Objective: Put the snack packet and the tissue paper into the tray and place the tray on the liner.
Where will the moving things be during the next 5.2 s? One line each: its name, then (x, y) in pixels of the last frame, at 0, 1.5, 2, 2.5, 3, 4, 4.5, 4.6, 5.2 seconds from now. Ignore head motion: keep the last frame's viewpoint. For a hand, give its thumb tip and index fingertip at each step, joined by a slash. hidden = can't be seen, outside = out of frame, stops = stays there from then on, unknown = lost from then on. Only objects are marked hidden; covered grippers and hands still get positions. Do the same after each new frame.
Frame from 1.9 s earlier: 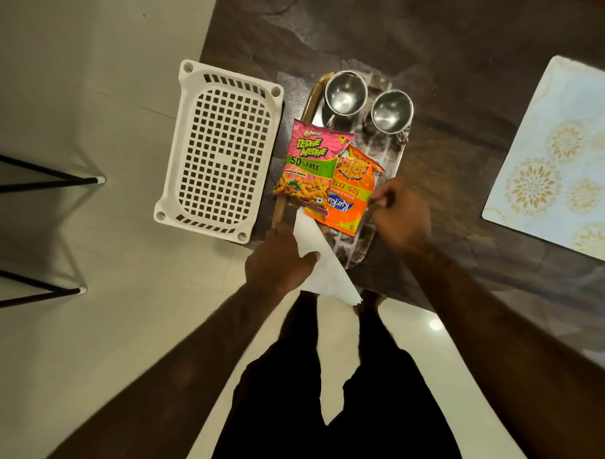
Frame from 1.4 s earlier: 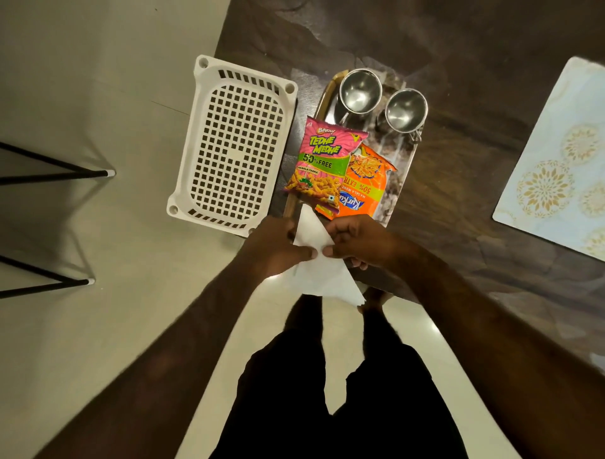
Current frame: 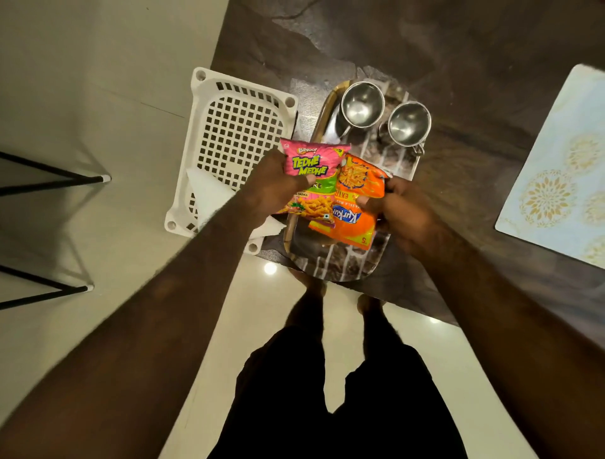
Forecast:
pink Tedhe Medhe snack packet: (312, 178) (210, 156) stops
orange Kurkure snack packet: (354, 202) (285, 168) (271, 139) (271, 139) (271, 139) (290, 185) (305, 203) (310, 209) (343, 199)
left hand: (312, 178)/(312, 173) (297, 153)/(288, 123) (371, 137)/(364, 80) (367, 132)/(356, 83) (358, 144)/(340, 68) (281, 134)/(273, 114) (303, 127)/(301, 146) (313, 129)/(305, 149) (304, 154)/(306, 148)
right hand: (359, 203)/(359, 190) (373, 178)/(358, 160) (388, 145)/(416, 102) (383, 131)/(426, 114) (396, 137)/(439, 126) (302, 188)/(294, 175) (326, 205)/(318, 202) (333, 214)/(325, 208) (354, 209)/(348, 203)

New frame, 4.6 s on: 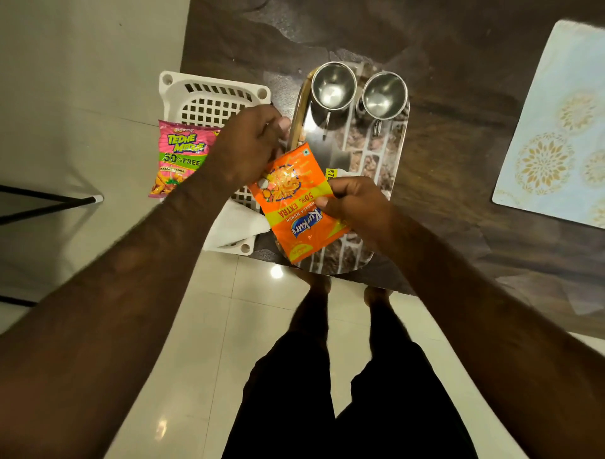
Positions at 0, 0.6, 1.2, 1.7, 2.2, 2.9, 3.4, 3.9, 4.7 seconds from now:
white folded tissue paper: (234, 225) (234, 225) (234, 225) (234, 225) (234, 225) (234, 225) (234, 225) (234, 225) (213, 215)
pink Tedhe Medhe snack packet: (181, 157) (181, 157) (181, 157) (181, 157) (195, 157) (344, 189) (383, 178) (381, 171) (381, 171)
orange Kurkure snack packet: (297, 203) (330, 189) (326, 164) (323, 160) stops
left hand: (288, 118)/(283, 141) (284, 146)/(285, 140) (300, 176)/(307, 145) (181, 131)/(166, 113) (203, 157)/(187, 149) (338, 202)/(319, 177) (368, 188)/(352, 165) (283, 183)/(283, 166) (204, 231)/(198, 220)
right hand: (321, 205)/(312, 200) (343, 198)/(337, 192) (332, 176)/(339, 169) (304, 183)/(295, 177) (204, 174)/(215, 155) (340, 190)/(346, 180) (368, 170)/(393, 161) (381, 185)/(387, 174) (211, 211)/(224, 199)

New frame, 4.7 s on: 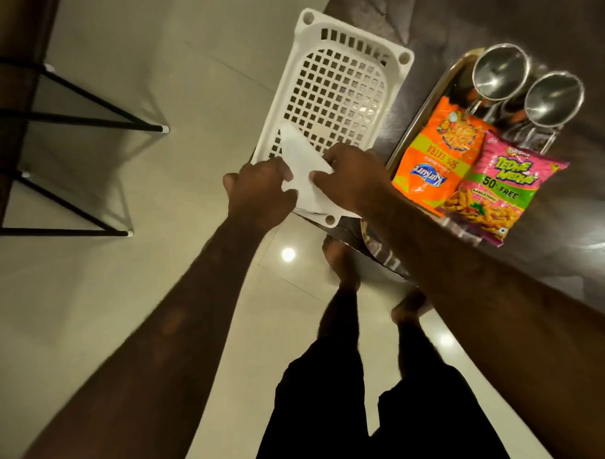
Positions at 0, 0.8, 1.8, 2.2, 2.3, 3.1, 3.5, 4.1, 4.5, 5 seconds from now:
white folded tissue paper: (304, 175) (400, 211) (419, 239) (421, 237) (421, 237) (422, 237) (422, 239) (452, 232) (543, 219) outside
pink Tedhe Medhe snack packet: (505, 188) (505, 188) (505, 188) (505, 188) (505, 188) (505, 188) (514, 196) (566, 249) outside outside
orange Kurkure snack packet: (442, 157) (442, 157) (442, 157) (442, 157) (442, 157) (442, 157) (449, 159) (534, 174) outside outside
steel serving tray: (463, 166) (463, 166) (463, 166) (463, 166) (463, 166) (458, 173) (462, 176) (527, 198) outside outside
steel cup with handle: (500, 73) (500, 73) (500, 73) (500, 73) (500, 73) (500, 73) (508, 80) outside outside outside
steel cup with handle: (553, 99) (553, 99) (553, 99) (553, 99) (553, 99) (553, 99) (556, 121) outside outside outside
left hand: (294, 189)/(291, 175) (388, 216)/(382, 208) (407, 246)/(386, 241) (404, 238)/(375, 247) (398, 246)/(372, 255) (414, 250)/(391, 249) (414, 250)/(384, 244) (439, 229)/(406, 205) (546, 210)/(521, 191) outside
right hand: (309, 170)/(321, 163) (407, 209)/(401, 191) (468, 220)/(452, 211) (478, 210)/(460, 199) (490, 194)/(472, 184) (513, 32)/(502, 48) (523, 36)/(506, 61) outside outside outside

